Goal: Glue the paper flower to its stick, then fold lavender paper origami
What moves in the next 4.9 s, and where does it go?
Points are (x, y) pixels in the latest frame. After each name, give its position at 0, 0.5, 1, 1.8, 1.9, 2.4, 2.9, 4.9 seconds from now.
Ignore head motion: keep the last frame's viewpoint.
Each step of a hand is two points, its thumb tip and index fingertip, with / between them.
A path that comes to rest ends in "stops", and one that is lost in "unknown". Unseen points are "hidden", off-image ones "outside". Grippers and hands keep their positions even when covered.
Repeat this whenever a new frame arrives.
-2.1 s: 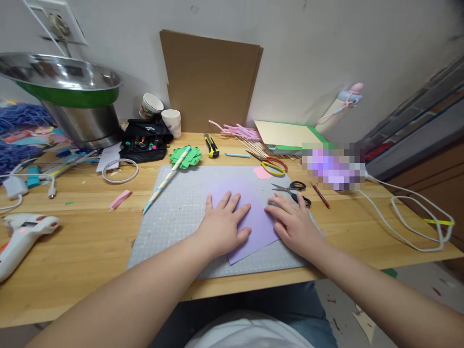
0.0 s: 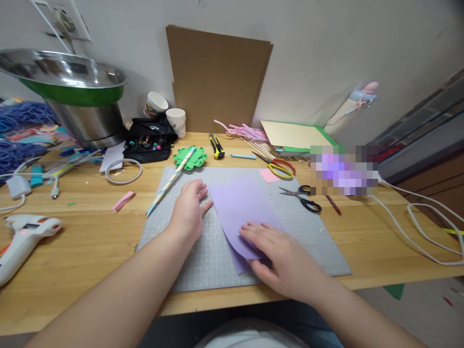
lavender paper sheet: (245, 217) (269, 214) (270, 236) (304, 189) (297, 198) (266, 227) (266, 227) (261, 231)
left hand: (201, 181)/(203, 181) (237, 221)/(245, 194) (234, 244)/(253, 227) (199, 183)/(195, 198) (173, 168)/(173, 187) (242, 204)/(274, 217) (271, 238)/(283, 240) (254, 277)/(268, 245)
right hand: (252, 263)/(237, 235) (331, 214)/(305, 201) (334, 235)/(331, 223) (364, 206)/(352, 190) (338, 224)/(327, 209) (311, 236)/(297, 232) (278, 233)/(272, 242) unknown

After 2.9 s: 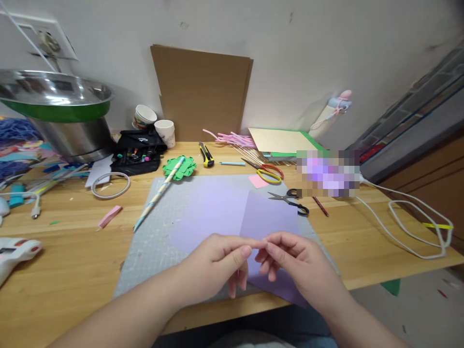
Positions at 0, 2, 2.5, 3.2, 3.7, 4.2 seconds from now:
lavender paper sheet: (243, 227) (248, 241) (247, 214) (239, 264) (247, 249) (245, 246)
left hand: (255, 248)/(269, 248) (244, 289)/(257, 253) (235, 238)/(246, 240) (246, 199)/(244, 200) (227, 217)/(229, 208) (231, 212)/(233, 201)

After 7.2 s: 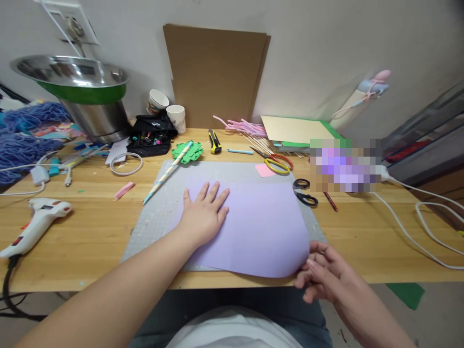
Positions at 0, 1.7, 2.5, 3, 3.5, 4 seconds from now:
lavender paper sheet: (243, 228) (201, 220) (204, 222) (200, 223) (202, 217) (264, 229)

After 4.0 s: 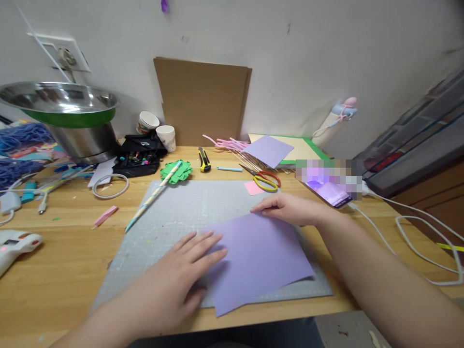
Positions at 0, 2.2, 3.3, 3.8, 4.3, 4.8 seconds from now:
lavender paper sheet: (254, 256) (240, 246) (236, 249) (236, 241) (234, 230) (232, 225)
left hand: (196, 291)/(230, 257) (220, 252)/(219, 221) (210, 253)/(195, 231) (201, 230)/(203, 222) (203, 236)/(203, 239) (195, 221)/(197, 223)
right hand: (263, 215)/(250, 214) (334, 188)/(339, 180) (282, 203)/(275, 191) (226, 320)/(207, 258) (249, 264)/(226, 253) (251, 262)/(231, 244)

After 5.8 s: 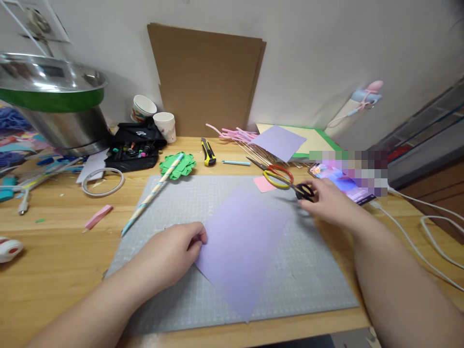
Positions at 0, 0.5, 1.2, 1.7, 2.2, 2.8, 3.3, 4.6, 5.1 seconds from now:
lavender paper sheet: (243, 246) (242, 248) (248, 246) (253, 251) (259, 232) (250, 228) stops
black-handled scissors: (299, 190) (284, 179) stops
left hand: (196, 244)/(204, 247) (197, 243)/(205, 246) (207, 233)/(209, 235) (211, 243)/(214, 242) (211, 242)/(221, 237) (255, 297)/(253, 259) (246, 268)/(248, 259) (245, 274)/(248, 259) (244, 278)/(248, 261)
right hand: (298, 200)/(296, 187) (349, 173)/(358, 172) (314, 201)/(308, 175) (268, 296)/(232, 281) (265, 268)/(247, 264) (244, 214)/(257, 222) (251, 212)/(260, 218) stops

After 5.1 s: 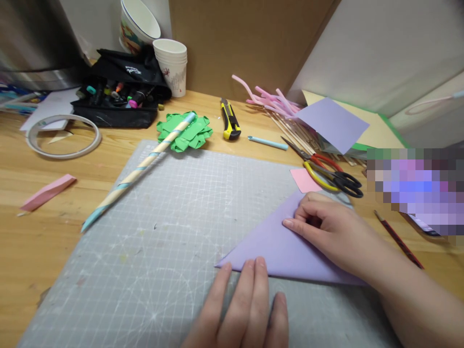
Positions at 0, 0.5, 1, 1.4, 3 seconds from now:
left hand: (272, 331)/(281, 302) (277, 319)/(280, 299) (273, 317)/(278, 299) (280, 314)/(276, 301) unknown

